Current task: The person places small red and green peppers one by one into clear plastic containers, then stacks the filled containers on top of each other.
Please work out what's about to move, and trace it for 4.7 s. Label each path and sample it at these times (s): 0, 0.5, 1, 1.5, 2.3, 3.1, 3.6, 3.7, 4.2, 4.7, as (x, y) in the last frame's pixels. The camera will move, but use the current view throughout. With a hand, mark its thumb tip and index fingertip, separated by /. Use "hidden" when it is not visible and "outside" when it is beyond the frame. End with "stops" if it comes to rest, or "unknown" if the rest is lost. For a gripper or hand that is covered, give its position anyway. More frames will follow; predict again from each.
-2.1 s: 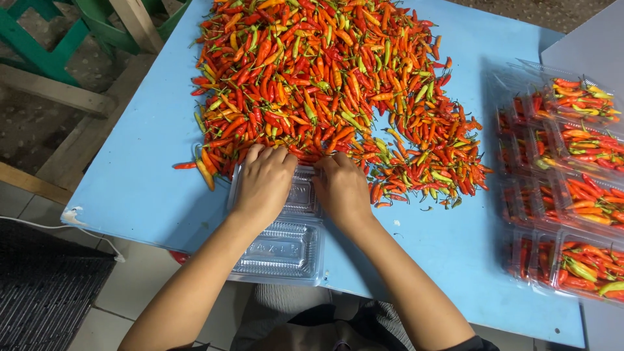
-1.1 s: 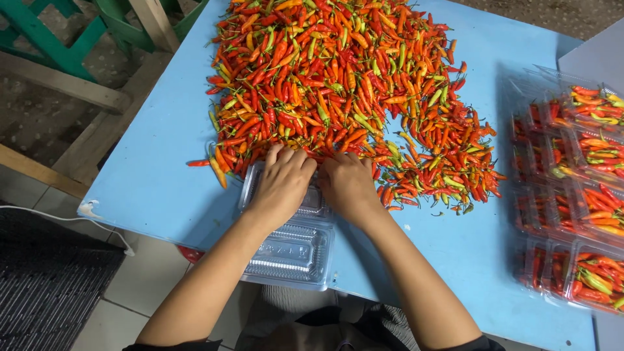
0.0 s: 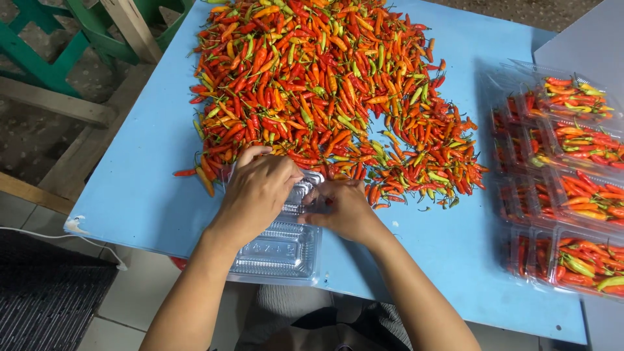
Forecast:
clear plastic clamshell container: (276, 218) (278, 216) (280, 201) (350, 176) (385, 214) (397, 217) (397, 217) (397, 217) (408, 239) (412, 245)
small orange pepper: hidden hidden (298, 197) (298, 197) (307, 194) (393, 220) (418, 235) (419, 235) (451, 242) (451, 242)
left hand: (298, 177)/(293, 179) (305, 187)/(299, 192) (293, 159)/(287, 163) (291, 162)/(285, 159) (303, 197)/(296, 195) (373, 215)/(364, 204) (366, 223)/(362, 202) (367, 227)/(364, 204) (380, 251)/(372, 211) (375, 257)/(377, 225)
right hand: (303, 223)/(307, 204) (306, 234)/(317, 213) (308, 210)/(306, 204) (383, 178)/(378, 175) (421, 246)/(437, 228) (389, 223)/(388, 222) (408, 238)/(406, 235) (404, 240)/(405, 237) (442, 249)/(449, 239) (434, 190)/(436, 180)

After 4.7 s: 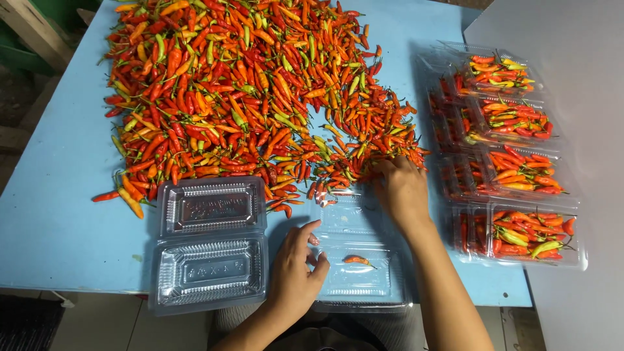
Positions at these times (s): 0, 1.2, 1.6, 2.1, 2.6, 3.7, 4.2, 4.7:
clear plastic clamshell container: (357, 240) (360, 231) (360, 232) (360, 236) (360, 235) (355, 219) (359, 227) (359, 228)
short red pepper: hidden hidden hidden hidden hidden (361, 245) (368, 262) (368, 262)
left hand: (322, 257)/(320, 224) (324, 242)/(315, 208) (324, 241)/(315, 208) (324, 242)/(316, 210) (324, 242)/(317, 209) (324, 229)/(316, 198) stops
right hand: (377, 179)/(377, 169) (392, 172)/(390, 163) (377, 174)/(388, 169) (376, 180)/(391, 182) (376, 178)/(387, 181) (376, 237)/(372, 233) (390, 201)/(390, 195) (378, 176)/(384, 165)

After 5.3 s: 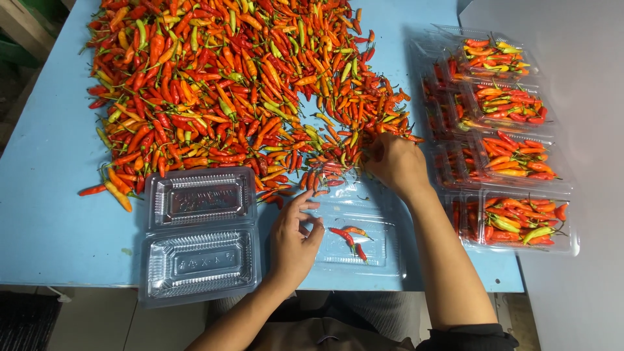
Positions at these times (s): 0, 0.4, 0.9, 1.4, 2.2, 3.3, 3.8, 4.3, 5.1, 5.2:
small light green pepper: hidden (368, 184) (334, 232) stops
small red-orange pepper: hidden (383, 189) (370, 221) (363, 245) stops
slim red pepper: hidden hidden hidden hidden hidden (387, 161) (360, 228) (351, 240) stops
right hand: (371, 166)/(377, 152) (375, 200)/(373, 189) (369, 231)/(364, 222) (384, 200)/(383, 194) (352, 147)/(360, 137) (383, 159)/(383, 153) (363, 230)/(362, 231) (354, 233)/(347, 229) (367, 160)/(374, 152) (367, 160)/(372, 150)

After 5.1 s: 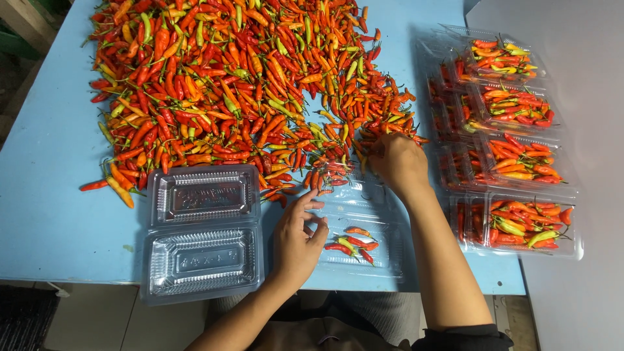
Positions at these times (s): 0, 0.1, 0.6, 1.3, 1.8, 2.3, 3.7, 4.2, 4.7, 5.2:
clear plastic clamshell container: (353, 222) (352, 222) (354, 224) (356, 225) (354, 224) (355, 222) (363, 233) (363, 234) (363, 233) (359, 225)
pinch of green and orange peppers: hidden hidden hidden (374, 154) (376, 215) (351, 235) (349, 244) stops
yellow-green pepper: hidden hidden hidden hidden hidden hidden (378, 171) (378, 171) (376, 170) (369, 201)
right hand: (372, 160)/(379, 152) (372, 160)/(377, 150) (365, 171)/(371, 161) (368, 164)/(377, 154) (370, 223)/(368, 206) (355, 247)/(356, 232) (383, 178)/(386, 170) (386, 168)/(391, 161) (379, 176)/(385, 169) (374, 213)/(373, 202)

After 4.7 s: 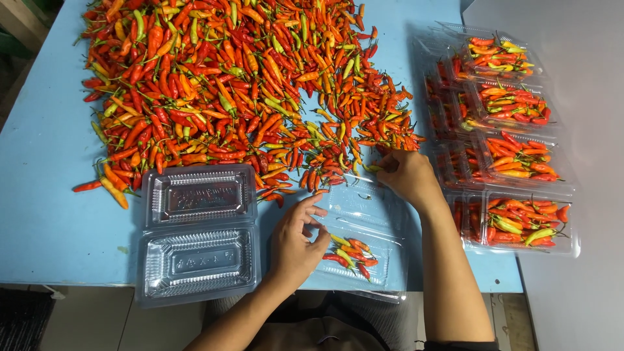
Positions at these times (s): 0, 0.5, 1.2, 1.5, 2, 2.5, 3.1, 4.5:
clear plastic clamshell container: (360, 233) (356, 224) (354, 223) (354, 223) (353, 229) (358, 244) stops
yellow-green pepper: (373, 169) (366, 201) (348, 227) (351, 230) (343, 252) stops
left hand: (322, 231)/(321, 197) (319, 226)/(317, 193) (318, 224)/(316, 193) (319, 224)/(315, 193) (319, 226)/(316, 194) (326, 237)/(325, 209) stops
right hand: (376, 175)/(382, 168) (371, 212)/(370, 201) (350, 236)/(348, 226) (356, 239)/(354, 231) (360, 174)/(360, 164) (347, 161)/(343, 151) (345, 151)/(352, 146) (374, 130)/(378, 121)

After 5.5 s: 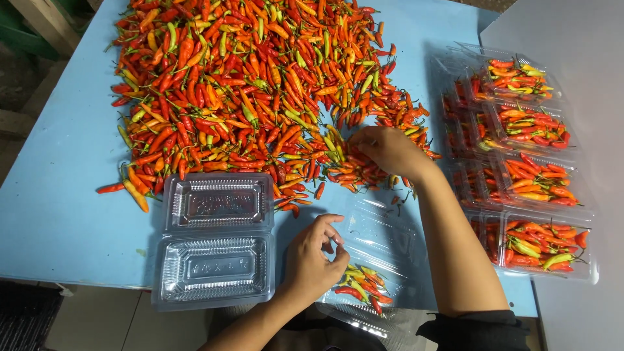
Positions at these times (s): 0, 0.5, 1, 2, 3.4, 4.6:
clear plastic clamshell container: (373, 260) (373, 260) (374, 252) (368, 239) (370, 238) (373, 261)
few long red-orange peppers: (353, 151) (355, 157) (398, 153) (376, 262) (384, 278) (380, 307)
left hand: (341, 250)/(343, 222) (340, 251)/(343, 222) (336, 241)/(335, 216) (331, 231)/(329, 212) (332, 232)/(330, 211) (332, 249)/(335, 219)
right hand: (362, 146)/(351, 148) (355, 170)/(358, 159) (384, 158)/(381, 150) (390, 260)/(386, 249) (397, 274)/(398, 273) (363, 189)/(357, 174)

